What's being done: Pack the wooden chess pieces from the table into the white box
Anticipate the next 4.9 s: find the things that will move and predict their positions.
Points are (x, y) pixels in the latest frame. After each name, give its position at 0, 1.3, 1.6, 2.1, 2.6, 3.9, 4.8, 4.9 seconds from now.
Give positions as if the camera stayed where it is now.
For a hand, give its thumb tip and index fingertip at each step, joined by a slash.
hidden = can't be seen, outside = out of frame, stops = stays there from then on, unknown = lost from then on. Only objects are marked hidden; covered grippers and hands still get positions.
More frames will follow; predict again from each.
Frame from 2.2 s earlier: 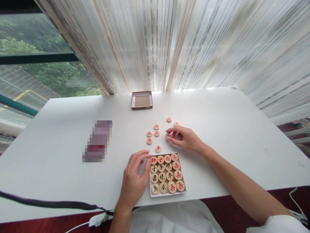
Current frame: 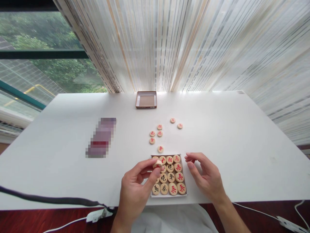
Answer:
wooden chess piece with red soldier character: (158, 165) (163, 178) (165, 185) (165, 188) stops
left hand: (158, 170)/(157, 161) (159, 184)/(165, 182) (163, 186)/(167, 184) (165, 184)/(167, 186) (163, 185)/(168, 184) (156, 170)/(161, 166) stops
right hand: (190, 163)/(186, 155) (188, 162)/(184, 157) (187, 162)/(184, 157) (187, 163)/(184, 158) (187, 163)/(184, 159) (179, 184)/(169, 164) (179, 191)/(166, 165) (178, 191)/(166, 165)

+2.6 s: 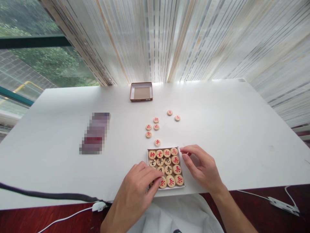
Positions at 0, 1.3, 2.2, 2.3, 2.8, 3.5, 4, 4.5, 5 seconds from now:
left hand: (160, 178)/(165, 177) (153, 164)/(158, 160) (153, 163)/(156, 161) (153, 163)/(157, 161) (151, 163)/(155, 161) (147, 140)/(150, 135) (151, 119)/(154, 113) (154, 111)/(154, 111) (151, 119)/(153, 119)
right hand: (184, 155)/(181, 151) (176, 176)/(166, 157) (176, 184)/(163, 158) (175, 183)/(163, 158) (176, 183)/(164, 159) (192, 162)/(175, 148) (186, 154)/(176, 146) (186, 153)/(177, 146) (183, 149)/(176, 143)

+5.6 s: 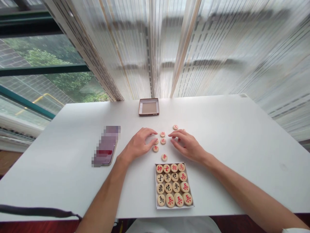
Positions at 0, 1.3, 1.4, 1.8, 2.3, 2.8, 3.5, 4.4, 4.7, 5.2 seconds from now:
wooden chess piece with red horse character: (183, 131) (183, 131) (183, 131) (183, 131) (183, 131) (183, 131) (183, 131) (184, 132) (182, 132) (171, 143)
left hand: (157, 140)/(159, 134) (153, 136)/(157, 135) (153, 136)/(158, 133) (155, 139)/(165, 134) (156, 139)/(165, 135) (154, 139)/(162, 133) (155, 140)/(164, 134) (156, 140)/(163, 133) (158, 138)/(163, 132) (173, 146)/(170, 144)
right hand: (173, 140)/(168, 136) (184, 134)/(180, 129) (183, 135)/(178, 127) (179, 137)/(173, 128) (179, 137)/(174, 128) (185, 135)/(181, 131) (183, 135)/(179, 127) (185, 135)/(182, 130) (183, 136)/(181, 132) (176, 149)/(173, 146)

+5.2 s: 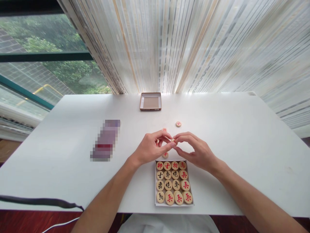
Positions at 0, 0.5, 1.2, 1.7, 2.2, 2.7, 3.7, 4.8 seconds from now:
wooden chess piece with red horse character: (173, 140) (173, 142) (174, 143) (174, 144) (175, 147) (175, 147) (169, 139) (156, 184)
left hand: (175, 144)/(172, 141) (175, 145)/(174, 141) (175, 147)/(174, 141) (175, 150)/(174, 142) (175, 152)/(177, 147) (174, 152)/(177, 146) (171, 143)/(171, 137) (152, 186)/(154, 183)
right hand: (177, 147)/(175, 143) (177, 148)/(176, 143) (180, 145)/(177, 143) (179, 145)/(177, 143) (175, 146)/(178, 146) (178, 144)/(178, 145) (181, 142)/(179, 139) (186, 132)/(184, 132)

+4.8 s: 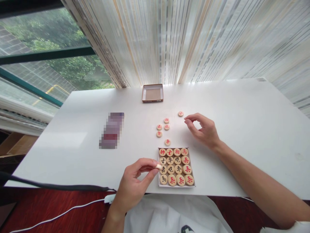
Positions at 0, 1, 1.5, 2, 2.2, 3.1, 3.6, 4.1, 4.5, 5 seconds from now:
wooden chess piece with red horse character: (159, 166) (163, 172) (163, 173) (163, 176) (164, 180) stops
wooden chess piece with red elephant character: (167, 120) (167, 120) (167, 120) (167, 120) (167, 120) (167, 120) (167, 120) (166, 121) (161, 118) (159, 116)
left hand: (155, 169)/(157, 167) (160, 176)/(165, 174) (159, 174)/(166, 171) (159, 176)/(165, 172) (160, 178)/(166, 176) (151, 128)/(149, 121) (165, 110)/(166, 110) (160, 125)/(170, 121) (156, 122)/(164, 118) (159, 118)/(160, 114)
right hand: (187, 120)/(186, 120) (186, 122)/(184, 122) (186, 122)/(185, 122) (186, 122)/(184, 123) (185, 122)/(184, 122) (186, 121)/(185, 122) (185, 122)/(183, 123) (182, 124)/(180, 125) stops

